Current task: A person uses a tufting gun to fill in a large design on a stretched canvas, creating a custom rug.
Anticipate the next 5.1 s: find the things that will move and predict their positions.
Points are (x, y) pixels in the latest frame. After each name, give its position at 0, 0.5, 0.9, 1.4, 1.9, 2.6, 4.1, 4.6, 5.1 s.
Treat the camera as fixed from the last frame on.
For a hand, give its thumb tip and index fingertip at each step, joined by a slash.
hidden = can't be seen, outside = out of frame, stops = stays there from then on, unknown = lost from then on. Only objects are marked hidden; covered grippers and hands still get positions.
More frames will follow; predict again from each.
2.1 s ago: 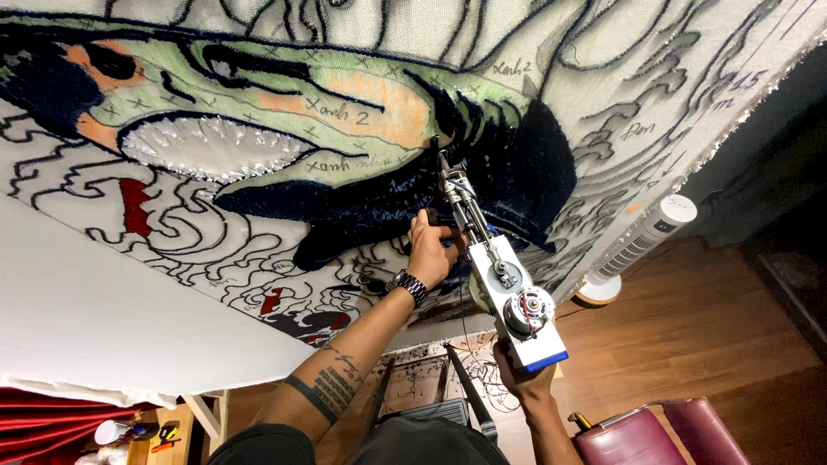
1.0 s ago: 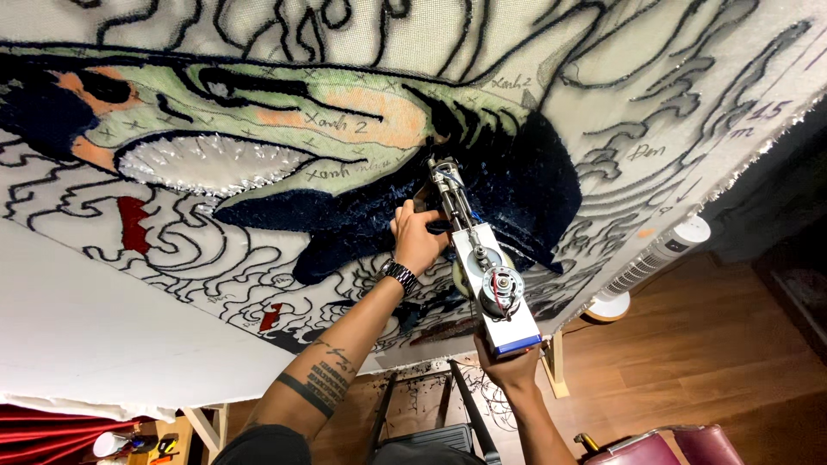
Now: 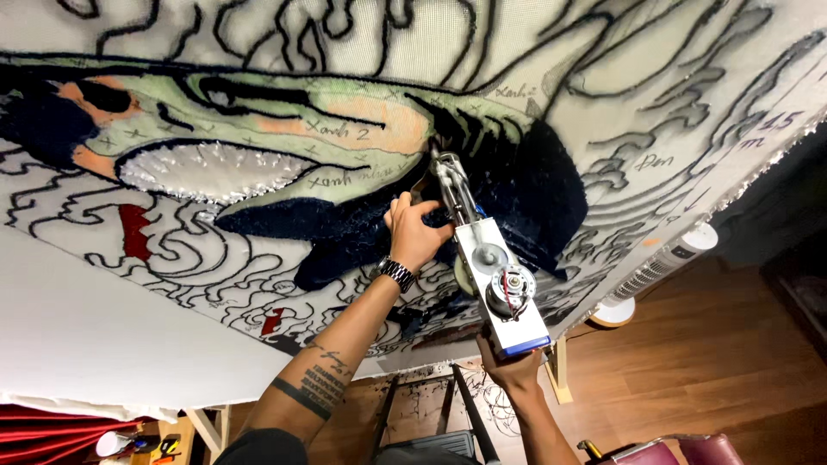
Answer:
white and metal tufting gun: (488, 260) (493, 256) (506, 278) (515, 302) (544, 319) (517, 302) (489, 271) (469, 269) (487, 262)
left hand: (462, 222)/(446, 207) (458, 232)/(453, 210) (482, 233)/(468, 233) (493, 261)/(490, 242) (505, 278)/(501, 274) (475, 273)/(477, 275) (456, 243)/(454, 226) (447, 228)/(437, 216) (454, 225)/(439, 212)
right hand: (479, 338)/(495, 323) (485, 337)/(498, 324) (497, 353)/(505, 343) (508, 385)/(510, 365) (527, 398)/(522, 388) (511, 386)/(520, 369) (477, 352)/(491, 333) (484, 335)/(487, 315) (474, 342)/(498, 317)

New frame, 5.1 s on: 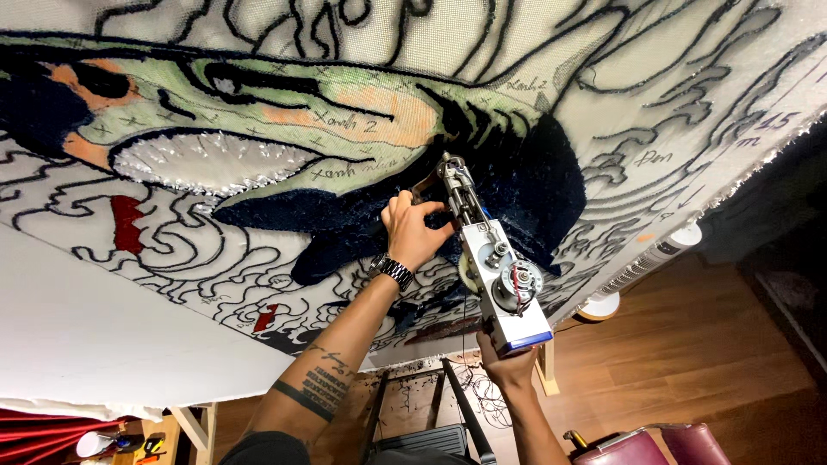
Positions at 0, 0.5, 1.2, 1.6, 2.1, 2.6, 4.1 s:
white and metal tufting gun: (492, 257) (492, 252) (502, 260) (532, 287) (556, 316) (531, 296) (517, 298)
left hand: (461, 220)/(444, 206) (461, 212)/(445, 198) (472, 220)/(460, 227) (462, 235)/(454, 221) (502, 273)/(501, 281) (485, 258)/(486, 265) (488, 264)/(480, 259)
right hand: (479, 337)/(502, 311) (481, 336)/(500, 314) (488, 337)/(500, 322) (518, 366)/(517, 347) (536, 397)/(536, 383) (520, 377)/(524, 371) (507, 381)/(520, 363)

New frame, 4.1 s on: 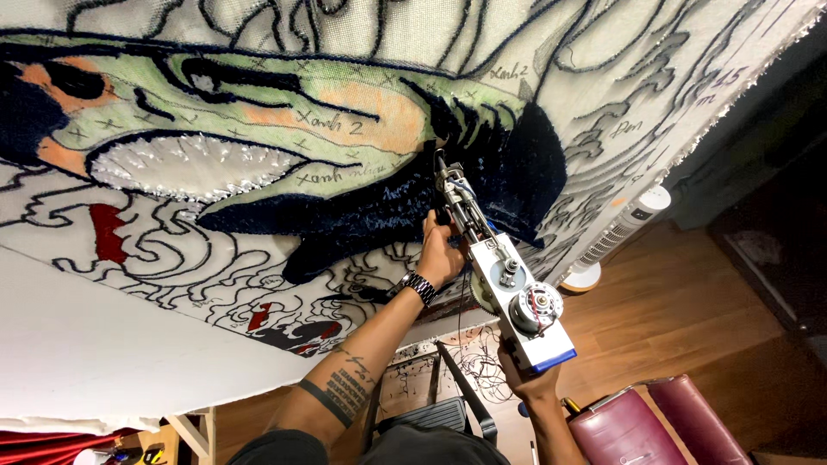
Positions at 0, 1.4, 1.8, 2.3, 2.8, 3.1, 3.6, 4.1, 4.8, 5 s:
white and metal tufting gun: (503, 271) (497, 264) (494, 261) (501, 275) (496, 270) (495, 267) (486, 258) (479, 245) (471, 239) (479, 236)
left hand: (472, 241)/(464, 237) (472, 235)/(470, 233) (467, 229)/(467, 228) (470, 243)/(472, 241) (473, 239)/(472, 235) (473, 237)/(468, 234) (463, 228)/(461, 223) (455, 212)/(449, 208) (434, 201)/(426, 196) (437, 197)/(430, 192)
right hand: (499, 350)/(509, 332) (498, 346)/(509, 331) (491, 342)/(505, 323) (493, 360)/(508, 338) (488, 358)/(503, 333) (491, 354)/(503, 335) (482, 339)/(494, 327) (473, 324)/(489, 300) (473, 308)/(482, 291) (471, 308)/(487, 291)

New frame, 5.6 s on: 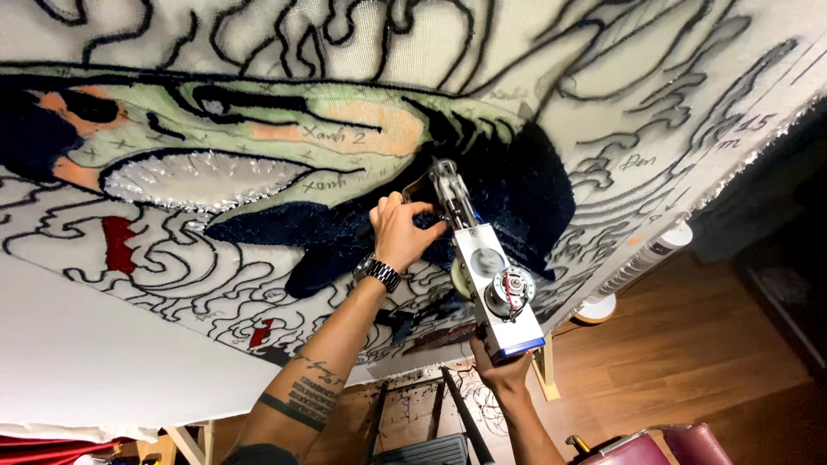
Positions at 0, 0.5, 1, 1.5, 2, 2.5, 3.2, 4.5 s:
white and metal tufting gun: (485, 262) (489, 256) (508, 278) (526, 324) (505, 309) (498, 301) (500, 299) (489, 265)
left hand: (446, 224)/(433, 210) (444, 218)/(440, 204) (468, 234)/(464, 240) (489, 286)/(486, 284) (485, 273)/(472, 264) (479, 265)/(471, 264) (479, 264)/(471, 256) (456, 233)/(445, 223)
right hand: (477, 358)/(498, 324) (479, 334)/(488, 322) (495, 356)/(498, 354) (505, 408)/(502, 388) (499, 394)/(509, 384) (492, 390)/(510, 369) (493, 387)/(509, 368) (469, 342)/(477, 330)

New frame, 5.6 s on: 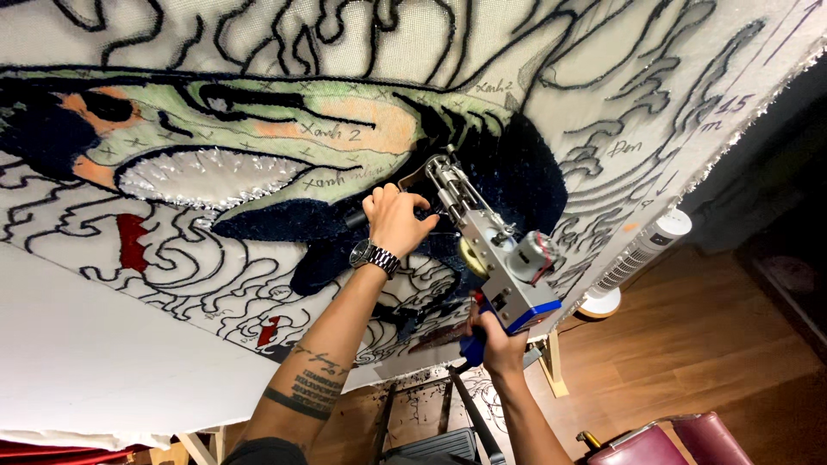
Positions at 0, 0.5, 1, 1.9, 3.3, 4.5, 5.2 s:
white and metal tufting gun: (491, 251) (492, 243) (498, 235) (542, 288) (504, 272) (505, 245) (498, 245)
left hand: (437, 220)/(425, 211) (439, 214)/(426, 202) (449, 214)/(430, 203) (493, 250)/(490, 246) (470, 250)/(474, 246) (459, 225)/(454, 220) (449, 220)/(443, 219)
right hand: (472, 318)/(471, 315) (489, 315)/(502, 322) (496, 312)/(507, 318) (532, 370)/(534, 360) (514, 353)/(527, 330) (505, 320)/(519, 302) (498, 320)/(503, 316)

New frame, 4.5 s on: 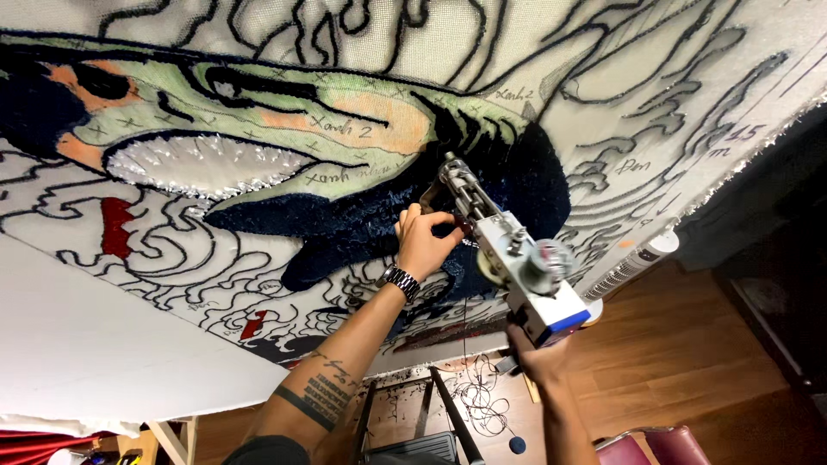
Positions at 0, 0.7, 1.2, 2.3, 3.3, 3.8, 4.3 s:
white and metal tufting gun: (510, 253) (501, 252) (489, 254) (516, 253) (563, 328) (562, 331) (554, 317)
left hand: (465, 229)/(459, 223) (454, 224)/(448, 221) (449, 218)/(440, 212) (469, 228)/(459, 215) (510, 290)/(503, 287) (506, 296)/(504, 294) (494, 290)/(501, 276)
right hand: (505, 329)/(520, 311) (496, 328)/(501, 324) (479, 332)/(497, 314) (510, 328)/(513, 332) (562, 426)/(549, 391) (558, 427)/(545, 378) (552, 408)/(561, 384)

